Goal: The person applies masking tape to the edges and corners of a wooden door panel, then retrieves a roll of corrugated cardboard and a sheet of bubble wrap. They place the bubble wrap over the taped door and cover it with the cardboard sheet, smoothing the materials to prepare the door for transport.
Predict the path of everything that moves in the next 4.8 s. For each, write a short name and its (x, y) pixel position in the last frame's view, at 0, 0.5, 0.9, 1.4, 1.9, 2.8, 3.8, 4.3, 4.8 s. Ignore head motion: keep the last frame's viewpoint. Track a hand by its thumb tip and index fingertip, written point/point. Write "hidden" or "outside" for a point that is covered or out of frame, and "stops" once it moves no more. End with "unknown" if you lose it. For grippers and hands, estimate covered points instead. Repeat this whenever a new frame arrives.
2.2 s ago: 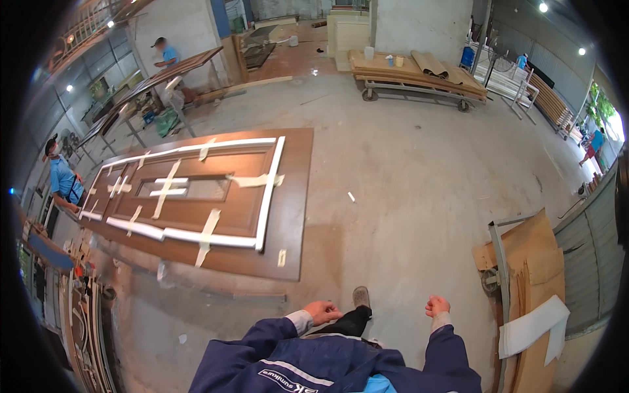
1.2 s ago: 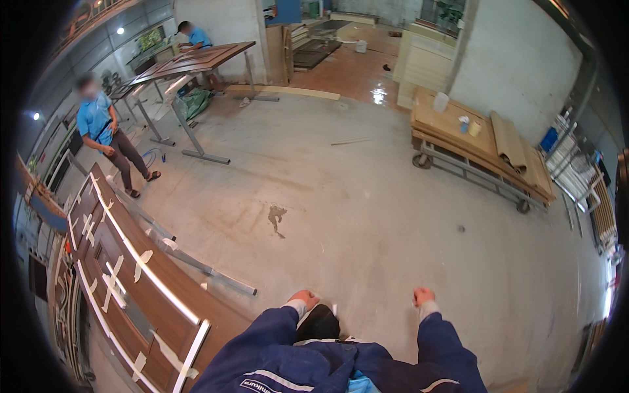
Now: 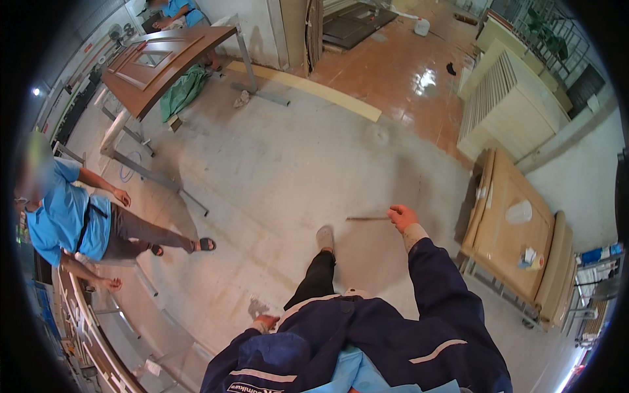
large corrugated cardboard roll: (300, 34) (300, 34) (300, 34) (300, 34) (300, 34) (287, 20) stops
left hand: (279, 321)/(275, 321) (291, 155)/(285, 159) (313, 97)/(307, 104) (287, 47)/(290, 60) outside/(295, 0) outside stops
right hand: (389, 214)/(392, 212) (405, 225)/(408, 226) (396, 115)/(399, 121) (353, 32)/(355, 35) outside outside outside stops

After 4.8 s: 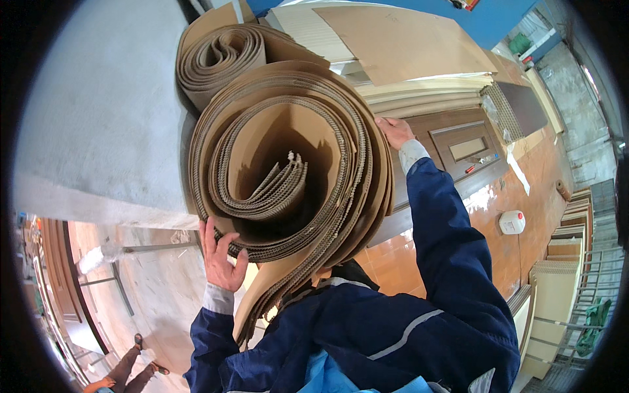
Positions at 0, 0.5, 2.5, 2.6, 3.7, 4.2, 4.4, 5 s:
large corrugated cardboard roll: (290, 172) (265, 180) (274, 166) stops
corrugated cardboard sheet: (381, 177) (384, 146) (300, 50) (314, 44) hidden hidden outside hidden
left hand: (241, 253)/(234, 237) (249, 251)/(238, 234) (103, 227)/(100, 235) (76, 230)/(76, 238) unknown
right hand: (378, 119)/(377, 121) (374, 125)/(371, 116) outside outside unknown

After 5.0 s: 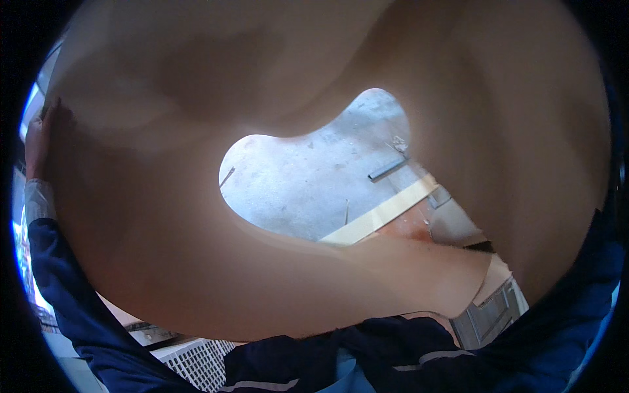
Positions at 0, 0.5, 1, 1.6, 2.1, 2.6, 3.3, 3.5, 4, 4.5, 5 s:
corrugated cardboard sheet: (285, 84) (243, 48) (252, 57) (216, 33) (190, 38) (175, 42) (256, 35) (256, 42) (239, 12) (256, 20) (253, 21)
left hand: (56, 102)/(57, 107) (84, 74)/(78, 76) (144, 54)/(138, 57) (129, 31)/(123, 30) unknown
right hand: (558, 74)/(550, 70) outside (325, 29)/(323, 25) outside unknown

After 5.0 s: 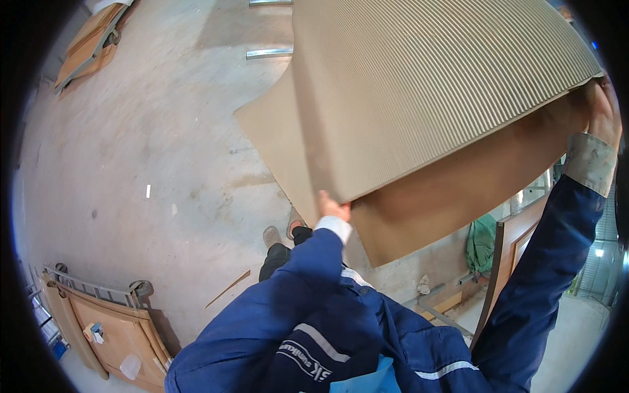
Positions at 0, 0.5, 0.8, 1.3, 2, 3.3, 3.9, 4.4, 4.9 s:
corrugated cardboard sheet: (403, 118) (374, 67) (380, 50) (359, 75) hidden (182, 111) (165, 89) (98, 11) (98, 11)
left hand: (320, 191)/(329, 188) (186, 156)/(190, 154) (106, 92)/(80, 102) (154, 55)/(150, 39) (135, 34)/(140, 26) (71, 194)/(73, 192) (60, 129)/(62, 128) (70, 113)/(71, 118) (87, 45)/(86, 50)
right hand: (577, 102)/(572, 101) (557, 26)/(554, 19) (554, 60)/(550, 56) (518, 98)/(513, 95) (274, 174)/(257, 182) (195, 159)/(198, 159) (160, 146)/(163, 151) (80, 37)/(84, 35) (144, 37)/(148, 37)

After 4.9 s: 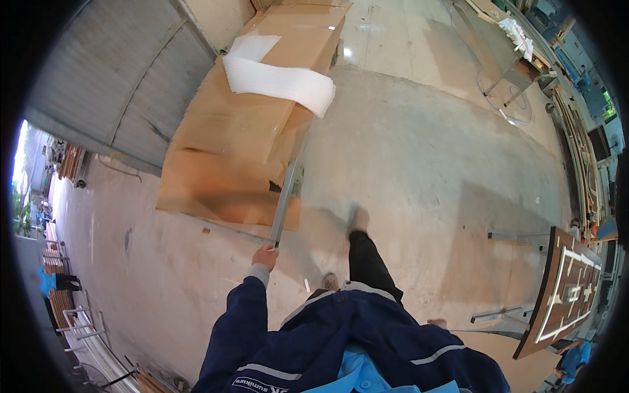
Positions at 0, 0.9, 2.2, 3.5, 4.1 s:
white foam wrap strip: (275, 81) (275, 81) (278, 78) (468, 95) (440, 249)
white foam wrap strip: hidden hidden (261, 83) (425, 38) (512, 55)
left hand: (279, 253)/(272, 250) (293, 83)/(292, 95) (277, 80)/(271, 89) (423, 6)/(428, 16) (512, 31)/(514, 39)
right hand: (426, 330)/(427, 325) (318, 84)/(325, 78) (291, 81)/(295, 76) (491, 121)/(491, 121) (426, 311)/(429, 304)

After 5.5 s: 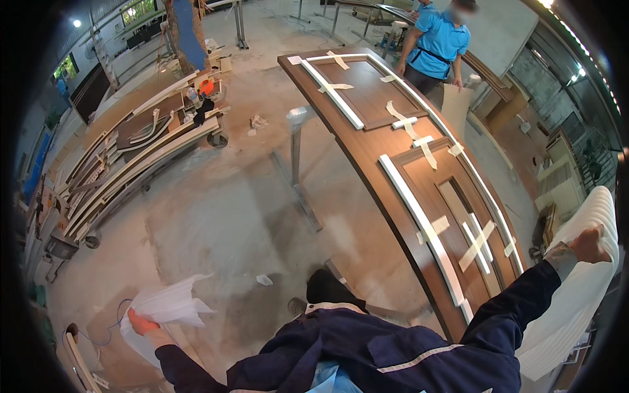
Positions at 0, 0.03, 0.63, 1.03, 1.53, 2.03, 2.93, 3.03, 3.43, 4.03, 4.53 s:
white foam wrap strip: (570, 285) (572, 278) (368, 62) (362, 76) (436, 109) stops
white foam wrap strip: (167, 309) (162, 305) (143, 244) (151, 176) (278, 106) (459, 265) (522, 221) (517, 234) (504, 265) (512, 331) (539, 299)
white foam wrap strip: hidden hidden hidden hidden hidden (392, 329) (508, 331) (511, 343) (531, 339) (526, 338) (533, 348)
left hand: (129, 312)/(134, 306) (127, 307)/(133, 302) (114, 233)/(120, 241) (132, 151)/(132, 156) (275, 132)/(281, 128) (432, 304)/(440, 297) (528, 199)/(522, 201) (511, 235)/(503, 232) (469, 302)/(462, 294) (501, 349)/(501, 341) (524, 344)/(517, 335)
right hand: (600, 218)/(605, 226) (598, 204)/(603, 212) (371, 89)/(371, 87) (373, 115)/(374, 106) (279, 180)/(316, 150) (405, 334)/(409, 320) (506, 374)/(504, 367) (511, 374)/(509, 368) (538, 367)/(536, 361) (537, 332)/(533, 324) (538, 334)/(532, 335)

